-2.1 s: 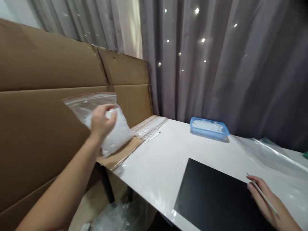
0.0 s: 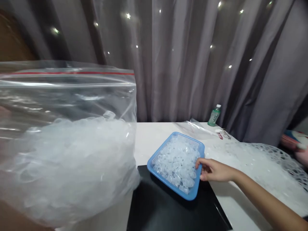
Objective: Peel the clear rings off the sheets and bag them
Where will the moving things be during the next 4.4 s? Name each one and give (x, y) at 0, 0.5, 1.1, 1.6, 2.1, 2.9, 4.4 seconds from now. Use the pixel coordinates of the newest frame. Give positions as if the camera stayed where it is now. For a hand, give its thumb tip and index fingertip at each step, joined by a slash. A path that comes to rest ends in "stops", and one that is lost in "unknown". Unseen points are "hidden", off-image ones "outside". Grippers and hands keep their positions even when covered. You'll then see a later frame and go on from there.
clear zip bag of rings with red seal: hidden hidden (119, 162) (118, 162) (115, 161) (110, 168) (115, 158)
handful of clear rings: hidden hidden (176, 155) (182, 145) (184, 143) (143, 95) hidden
right hand: (200, 178)/(197, 171) (177, 177)/(167, 153) (176, 161)/(174, 156) (180, 146)/(181, 143) (182, 144)/(185, 141) (138, 99)/(149, 91) (172, 169)/(168, 159)

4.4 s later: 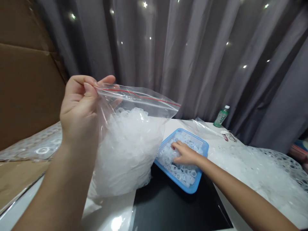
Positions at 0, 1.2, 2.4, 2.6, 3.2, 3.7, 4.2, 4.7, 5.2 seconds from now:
clear zip bag of rings with red seal: (128, 142) (119, 150) (114, 152) (100, 169) (98, 173) (92, 181) (78, 200) (74, 203) (73, 199)
handful of clear rings: (173, 153) (129, 97) hidden hidden hidden hidden hidden hidden hidden
left hand: (91, 82)/(97, 85) (96, 87)/(104, 94) (72, 94)/(63, 85) (38, 98)/(33, 88) (23, 118)/(46, 124) outside/(8, 126) outside outside outside
right hand: (175, 162)/(172, 152) (130, 107)/(130, 95) (174, 143)/(178, 146) (159, 133)/(157, 120) (158, 119)/(158, 121) (162, 120)/(166, 124) (159, 132)/(162, 132) (146, 142)/(147, 139) (141, 140)/(148, 126)

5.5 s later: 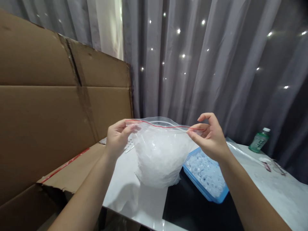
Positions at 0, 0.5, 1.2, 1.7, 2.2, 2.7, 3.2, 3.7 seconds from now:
left hand: (137, 125)/(138, 126) (139, 125)/(139, 125) (145, 126)/(143, 128) (147, 128)/(147, 131) (152, 129)/(153, 129) (155, 129)/(154, 131) (156, 124)/(157, 127) (164, 126)/(161, 129)
right hand: (189, 133)/(198, 123) (186, 132)/(193, 119) (184, 135)/(180, 121) (181, 135)/(172, 122) (178, 136)/(167, 122) (178, 134)/(168, 120) (175, 131)/(169, 121) (177, 130)/(171, 121)

